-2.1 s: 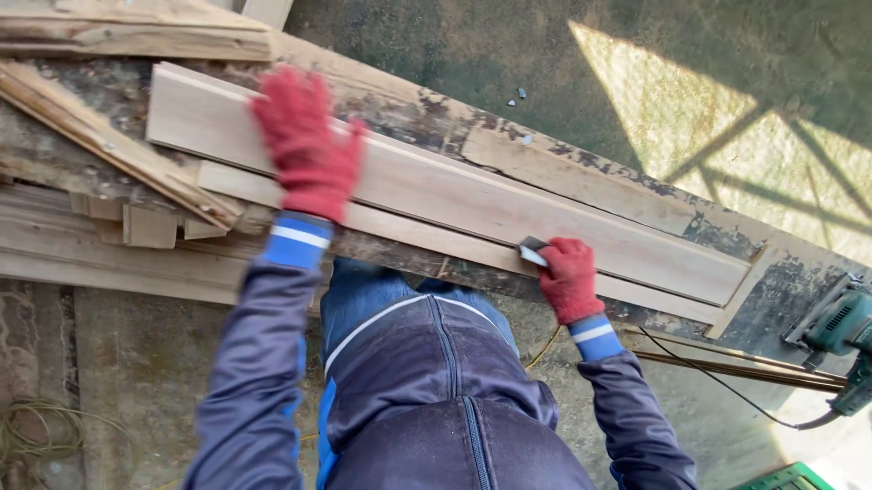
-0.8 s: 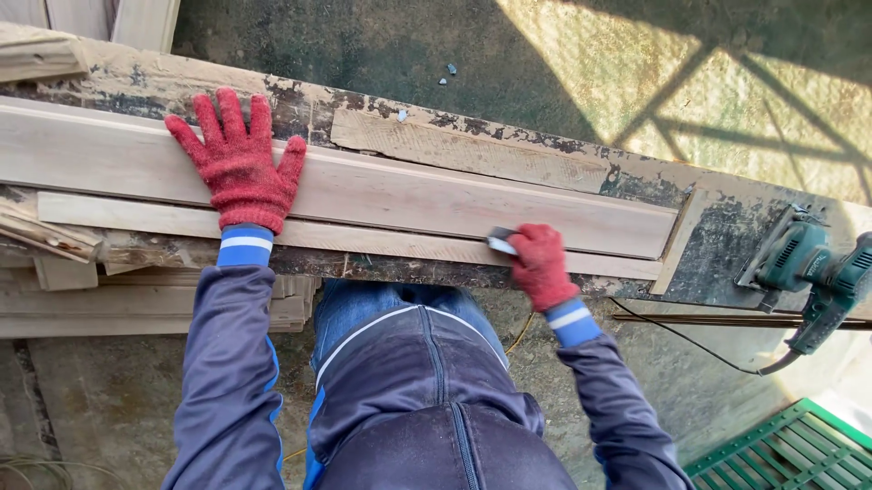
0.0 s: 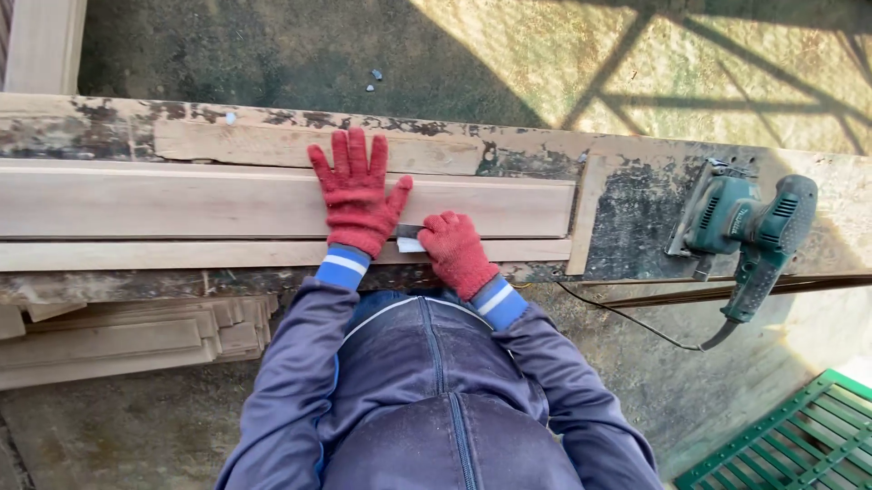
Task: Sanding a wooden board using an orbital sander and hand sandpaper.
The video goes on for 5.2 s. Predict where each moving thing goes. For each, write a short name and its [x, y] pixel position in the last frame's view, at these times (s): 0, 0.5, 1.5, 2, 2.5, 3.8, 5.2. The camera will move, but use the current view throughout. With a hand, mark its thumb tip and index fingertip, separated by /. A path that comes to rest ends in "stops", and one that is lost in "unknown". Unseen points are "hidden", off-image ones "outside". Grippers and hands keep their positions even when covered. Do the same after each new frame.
long pinkish wooden board: [232, 201] [232, 201] [232, 201] [232, 201] [197, 177] [90, 163] [242, 186]
folded blue-grey sandpaper: [411, 240] [488, 243] [542, 222] [496, 200] [240, 190] [69, 151] [292, 196]
left hand: [406, 177]/[377, 131] [408, 186]/[380, 142] [322, 169]/[271, 134] outside outside outside outside
right hand: [434, 243]/[433, 243] [511, 248]/[505, 245] [543, 238]/[547, 228] [476, 214]/[488, 195] [236, 222]/[230, 188] [35, 195]/[80, 130] [266, 204]/[301, 182]

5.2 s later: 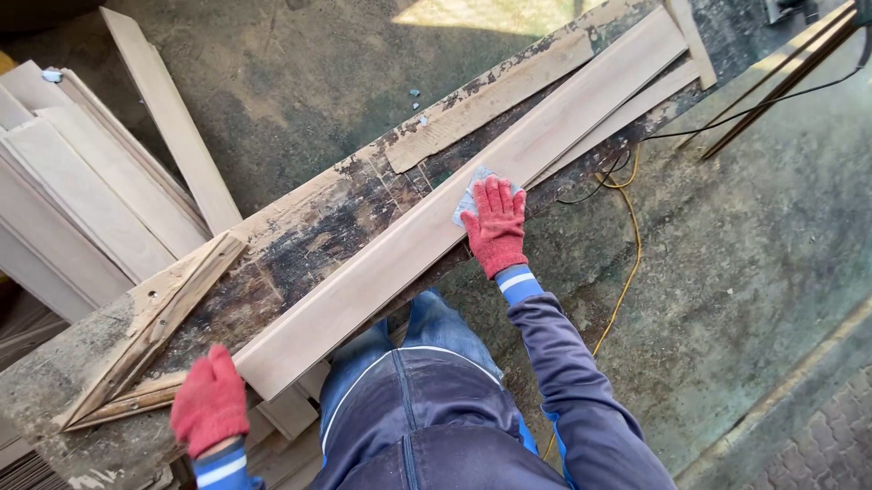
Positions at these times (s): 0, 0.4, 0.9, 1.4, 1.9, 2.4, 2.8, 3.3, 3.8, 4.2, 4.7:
long pinkish wooden board: [470, 195] [459, 198] [429, 245] stops
folded blue-grey sandpaper: [478, 197] [383, 249] [393, 255] [387, 231] [560, 139] [567, 110] [562, 110] [595, 87] [566, 103] [514, 164] [507, 167]
left hand: [224, 345]/[229, 369] [344, 259]/[321, 243] [344, 267]/[313, 250] [345, 263]/[315, 247] [349, 260]/[321, 231] [458, 196]/[432, 181] [466, 193]/[440, 178] stops
right hand: [463, 216]/[479, 183] [391, 267]/[381, 236] [394, 276]/[385, 240] [395, 253]/[392, 212] [545, 155]/[563, 125] [560, 129]/[555, 97] [561, 132]/[551, 100] [610, 93]/[598, 89] [570, 107]/[555, 80] [524, 166]/[503, 157] [529, 156]/[505, 158]

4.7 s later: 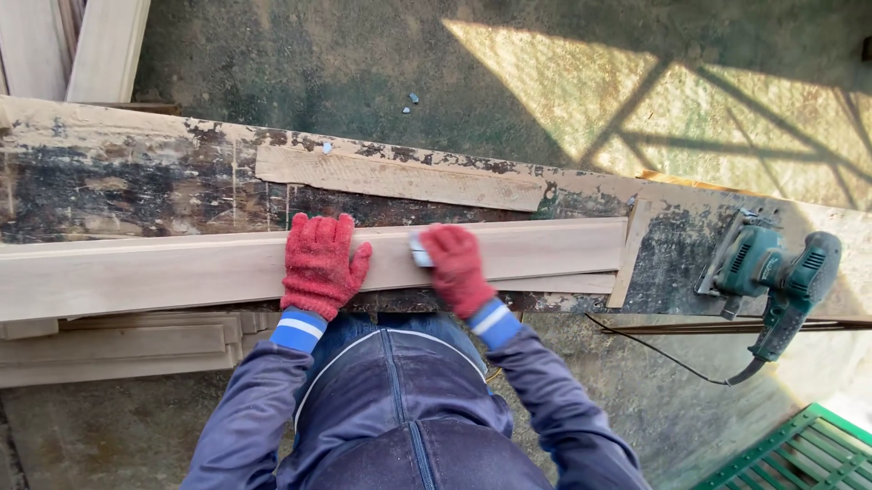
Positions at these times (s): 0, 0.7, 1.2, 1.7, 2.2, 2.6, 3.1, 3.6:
long pinkish wooden board: [279, 265] [279, 265] [279, 265] [279, 265] [279, 265] [279, 248] [301, 250] [248, 253]
folded blue-grey sandpaper: [422, 246] [556, 224] [543, 236] [482, 251] [345, 245] [202, 233] [7, 219] [320, 233]
left hand: [370, 247]/[350, 217] [366, 244]/[347, 215] [369, 244]/[348, 215] [287, 286]/[267, 259] [241, 293]/[238, 268] [220, 271]/[228, 244] [253, 283]/[247, 273] [206, 288]/[202, 267]
right hand: [449, 251]/[427, 237] [567, 231]/[553, 212] [555, 245]/[540, 225] [492, 263]/[478, 240] [357, 253]/[337, 237] [206, 230]/[198, 228] [25, 208]/[15, 212] [329, 225]/[321, 228]

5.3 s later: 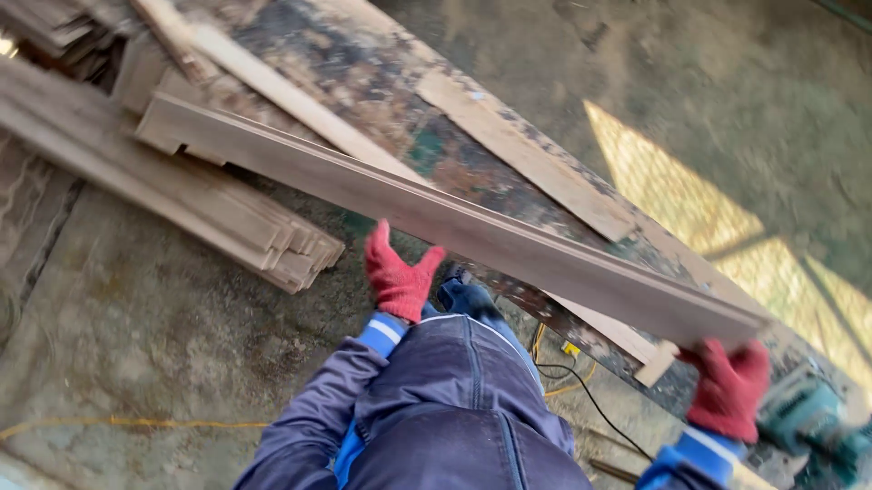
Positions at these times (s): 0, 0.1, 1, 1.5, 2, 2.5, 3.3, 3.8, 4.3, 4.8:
long pinkish wooden board: [443, 220] [469, 254] [333, 330] [260, 305] [187, 234] [172, 184] [168, 167] [178, 174] [162, 145] [162, 145]
left hand: [437, 244]/[409, 225] [426, 252]/[436, 258] [321, 329]/[320, 329] [268, 298]/[265, 301] [221, 262]/[219, 257] [192, 210]/[184, 210] [201, 195]/[197, 192] [200, 201]/[191, 196] [66, 183]/[74, 169] [182, 264]/[158, 268]
right hand: [708, 347]/[721, 332] [721, 373]/[733, 352] [506, 440]/[510, 406] [377, 416]/[388, 386] [256, 342]/[276, 328] [290, 263]/[311, 262] [279, 225]/[296, 194] [287, 219]/[302, 192] [290, 303]/[309, 303] [352, 370]/[351, 376]

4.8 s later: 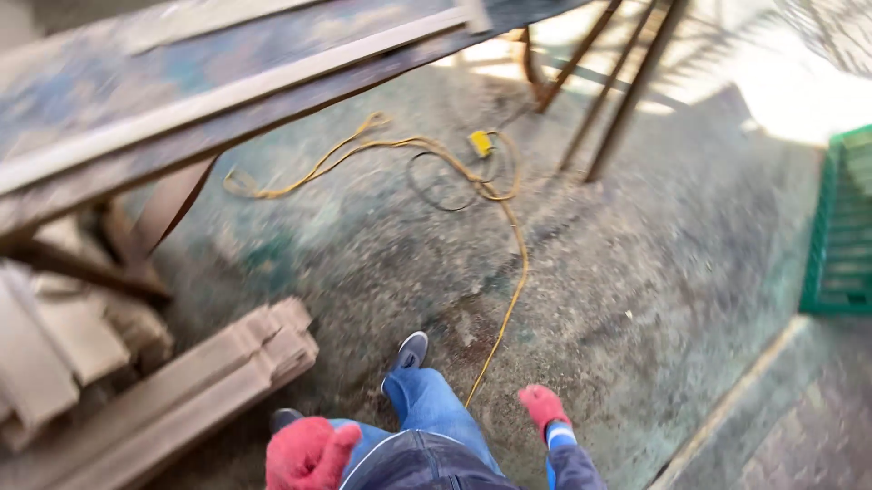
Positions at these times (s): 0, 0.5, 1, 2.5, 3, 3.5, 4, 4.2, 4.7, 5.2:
long pale wooden board: [609, 84] [609, 84] [609, 84] [647, 269] [613, 240] [474, 193] [404, 147] [345, 140] [289, 177] [278, 174]
left hand: [347, 427]/[330, 458] [388, 256]/[374, 277] [691, 177]/[658, 152] [651, 281]/[638, 283] [634, 326]/[609, 308] [552, 250]/[533, 239] [441, 151]/[435, 158] [420, 144]/[418, 153] [304, 153]/[287, 148] [348, 121]/[302, 110]
right hand: [518, 394]/[521, 401] [533, 372]/[533, 363] [579, 389]/[571, 394] [761, 264]/[764, 258] [848, 264]/[826, 244] unknown

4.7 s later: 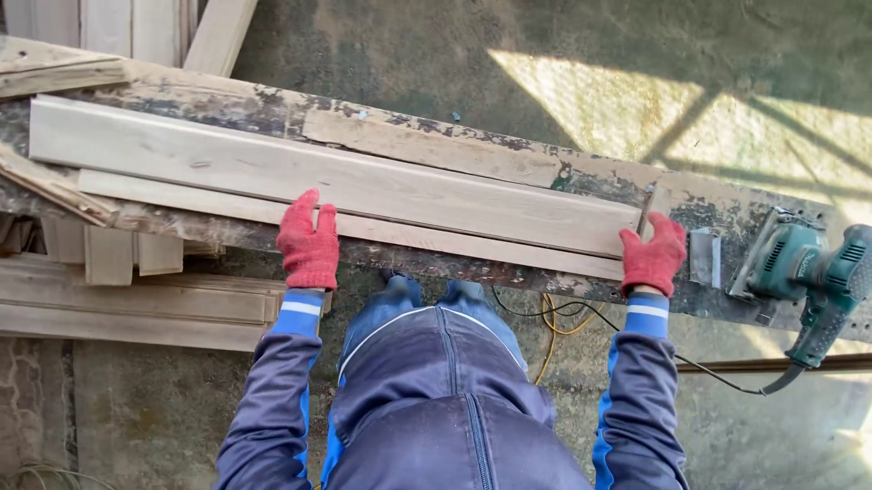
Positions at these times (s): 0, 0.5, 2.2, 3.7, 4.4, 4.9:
long pale wooden board: [334, 181] [331, 173] [369, 183] stops
teal orbital sander: [804, 268] [804, 268] hidden [367, 172] [270, 150] [220, 159]
left hand: [332, 201]/[319, 189] [398, 170]/[356, 140] [553, 270]/[549, 245] [359, 176]/[373, 167] [205, 159]/[236, 154] [155, 167]/[190, 163]
right hand: [616, 231]/[643, 215] [550, 198]/[573, 172] unknown

